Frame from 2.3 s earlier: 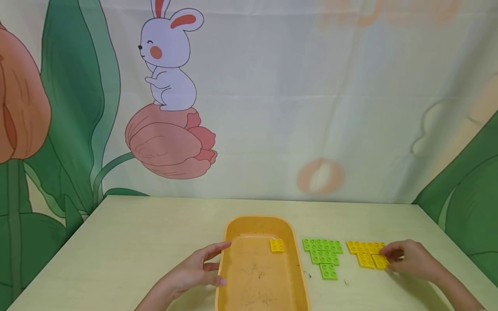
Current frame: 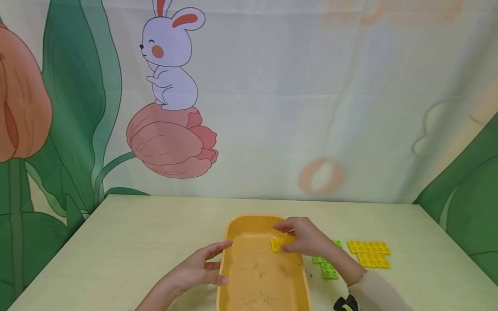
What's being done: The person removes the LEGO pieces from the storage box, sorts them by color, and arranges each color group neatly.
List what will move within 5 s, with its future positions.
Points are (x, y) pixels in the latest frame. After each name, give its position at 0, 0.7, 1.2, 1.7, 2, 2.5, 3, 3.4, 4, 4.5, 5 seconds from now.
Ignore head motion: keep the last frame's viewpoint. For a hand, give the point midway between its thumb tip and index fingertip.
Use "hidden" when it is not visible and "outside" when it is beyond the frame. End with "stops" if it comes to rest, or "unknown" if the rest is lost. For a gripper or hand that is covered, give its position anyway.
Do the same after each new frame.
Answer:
yellow square LEGO brick: (277, 244) (273, 246) (272, 244) (301, 234) (328, 242) (363, 259) (376, 276) (377, 280) (376, 277) stops
right hand: (275, 231) (273, 239) (272, 236) (294, 228) (318, 235) (350, 253) (364, 267) (366, 271) (369, 267) stops

